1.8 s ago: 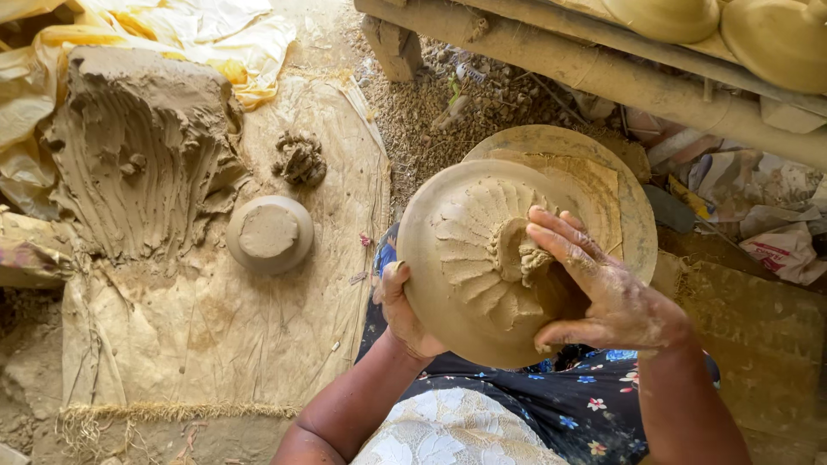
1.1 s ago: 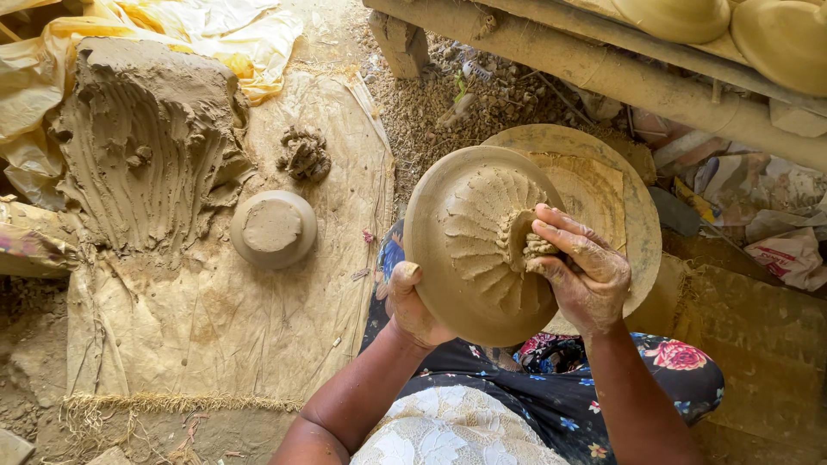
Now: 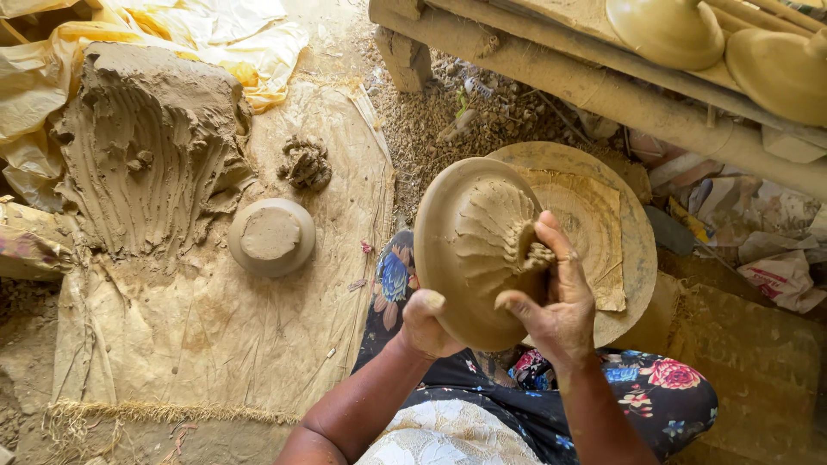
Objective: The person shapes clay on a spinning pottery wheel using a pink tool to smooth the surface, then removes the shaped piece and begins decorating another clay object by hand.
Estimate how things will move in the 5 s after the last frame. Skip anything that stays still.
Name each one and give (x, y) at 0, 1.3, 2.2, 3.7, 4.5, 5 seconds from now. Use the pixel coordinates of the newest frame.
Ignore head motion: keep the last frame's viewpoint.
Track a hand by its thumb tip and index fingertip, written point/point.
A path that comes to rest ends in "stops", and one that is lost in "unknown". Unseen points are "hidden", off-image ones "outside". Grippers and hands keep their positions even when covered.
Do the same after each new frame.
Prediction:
clay lid with knob: (481, 253) (496, 267) (502, 264) (504, 256) (502, 263) (516, 264)
left hand: (442, 304)/(498, 260) (452, 262)/(510, 252) (475, 274)/(523, 259) (456, 257)/(512, 244) (459, 270)/(514, 253) (435, 283)/(523, 264)
right hand: (517, 296)/(535, 237) (519, 289)/(522, 239) (530, 253)/(539, 223) (532, 263)/(543, 215) (527, 256)/(544, 214) (573, 244)/(570, 213)

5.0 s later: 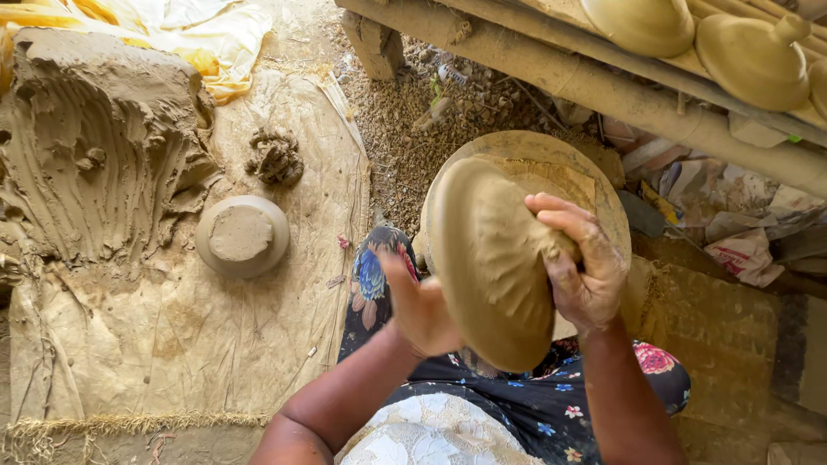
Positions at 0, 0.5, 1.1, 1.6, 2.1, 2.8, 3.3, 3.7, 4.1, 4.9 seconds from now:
clay lid with knob: (494, 262) (485, 264) (485, 262) (500, 252) (506, 287) (520, 286) (519, 295) (516, 296) (509, 302) (495, 306)
left hand: (411, 283)/(501, 261) (453, 284)/(497, 266) (437, 266)/(487, 245) (422, 266)/(499, 251) (426, 252)/(496, 245) (429, 257)/(524, 257) (428, 256)/(518, 259) (435, 250)/(504, 253) (432, 265)/(496, 265) (419, 266)/(487, 268)
right hand: (551, 242)/(549, 210) (513, 260)/(545, 212) (513, 253)/(530, 209) (545, 255)/(550, 208) (537, 300)/(564, 221) (556, 302)/(600, 230) (556, 306)/(592, 235) (557, 319)/(592, 238) (546, 316)/(585, 239) (531, 317)/(546, 264)

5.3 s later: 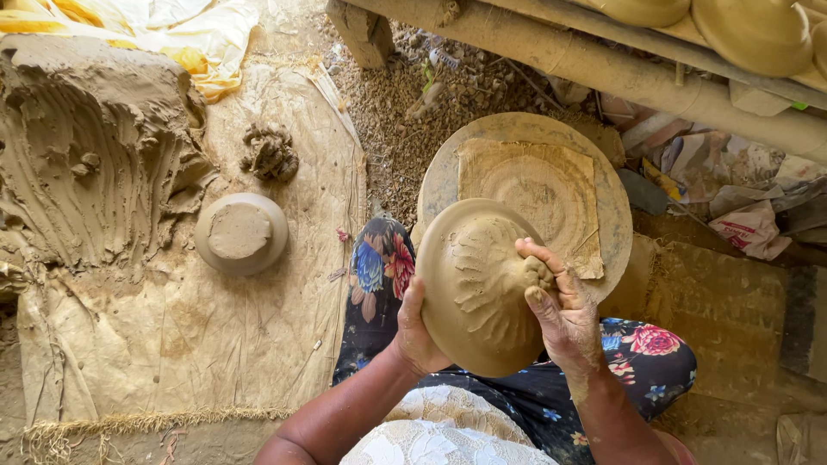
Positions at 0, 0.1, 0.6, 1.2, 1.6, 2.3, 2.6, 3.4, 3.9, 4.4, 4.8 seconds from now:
left hand: (410, 276)/(483, 266) (412, 270)/(477, 262) (394, 276)/(480, 263) (400, 269)/(478, 260) (410, 281)/(463, 269) (407, 269)/(471, 260) (384, 273)/(471, 261) (387, 256)/(472, 253) (385, 261)/(463, 254) (401, 274)/(460, 260) (398, 263)/(466, 259)
right hand: (530, 296)/(534, 245) (533, 287)/(532, 247) (538, 298)/(546, 245) (529, 294)/(530, 248) (544, 294)/(525, 265) (535, 301)/(522, 259) (521, 297)/(525, 244) (519, 318)/(508, 254) (505, 315)/(506, 255) (526, 273)/(508, 253) (514, 319)/(507, 267)

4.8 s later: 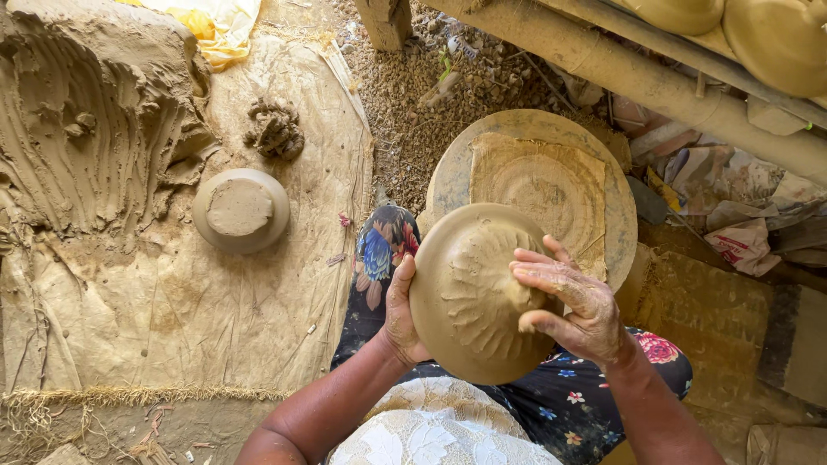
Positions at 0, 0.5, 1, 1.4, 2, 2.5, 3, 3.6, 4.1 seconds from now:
clay lid with knob: (486, 292) (476, 279) (481, 291) (482, 291) (487, 301) (485, 294) (486, 294) (520, 298) (548, 215)
left hand: (407, 255)/(476, 256) (392, 270)/(472, 255) (400, 257)/(463, 257) (398, 260)/(457, 255) (385, 245)/(474, 247) (408, 270)/(461, 261) (420, 283)/(468, 275) (469, 254)/(526, 277) (361, 199)/(398, 194)
right hand: (522, 321)/(520, 269) (526, 290)/(543, 238) (510, 324)/(521, 282) (541, 334)/(538, 282) (519, 332)/(511, 265) (548, 307)/(533, 268) (533, 306)/(531, 272) (550, 295)/(542, 260) (550, 212)/(569, 188)

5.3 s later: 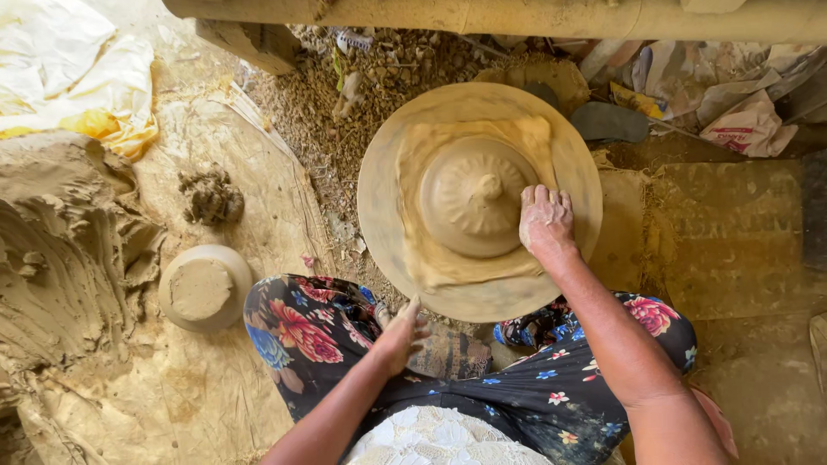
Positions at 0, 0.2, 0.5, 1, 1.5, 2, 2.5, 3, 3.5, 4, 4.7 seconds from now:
round pottery wheel with cloth mat: (479, 201) (479, 201) (481, 198) (478, 195) (473, 196) (473, 195) (469, 194) (464, 196) (468, 194) (466, 198) (476, 196)
left hand: (407, 287)/(411, 292) (362, 246)/(347, 242) (374, 144)/(347, 138) (423, 291)/(414, 293) (377, 140)/(344, 134) (385, 251)/(356, 250) (374, 168)/(353, 171) (369, 192)/(331, 185) (398, 258)/(386, 260) (376, 150)/(340, 143) (464, 340)/(451, 326)
right hand: (530, 207)/(532, 198) (528, 202)/(532, 197) (531, 206)/(535, 192) (526, 202)/(530, 192) (528, 205)/(532, 190) (522, 200)/(527, 186) (518, 196)/(524, 189) (514, 197)/(519, 177) stops

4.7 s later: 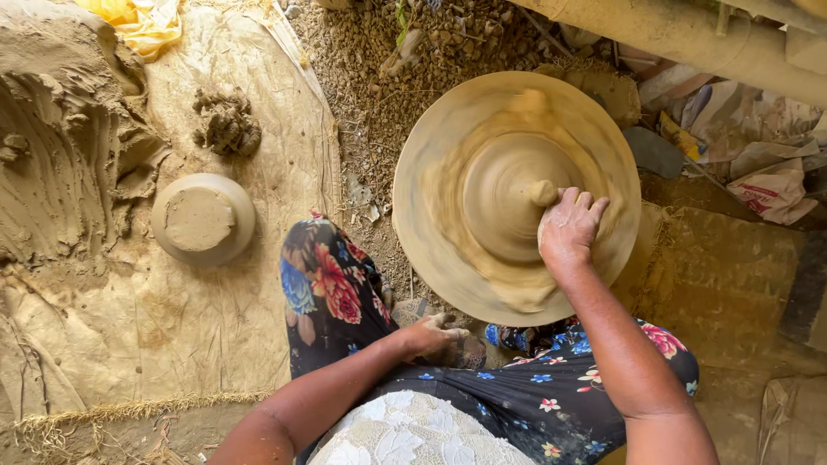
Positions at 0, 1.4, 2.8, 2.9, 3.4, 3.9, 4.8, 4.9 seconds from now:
clay lid with knob: (523, 196) (510, 193) (511, 188) (508, 190) (507, 188) (508, 183) (498, 183) (499, 184)
round pottery wheel with cloth mat: (517, 198) (506, 198) (506, 205) (505, 203) (504, 192) stops
left hand: (466, 333)/(453, 316) (457, 338)/(460, 321) (452, 260)/(462, 243) (425, 197)/(423, 175) (377, 147)/(375, 142) (392, 222)/(368, 216) (378, 170)/(375, 149) (378, 168)/(375, 148)
right hand: (558, 211)/(567, 197) (491, 259)/(531, 210) (491, 261)/(531, 215) (492, 260)/(535, 215) (498, 260)/(548, 216) (496, 257)/(547, 214) (499, 206)/(524, 162) (498, 204)/(517, 160)

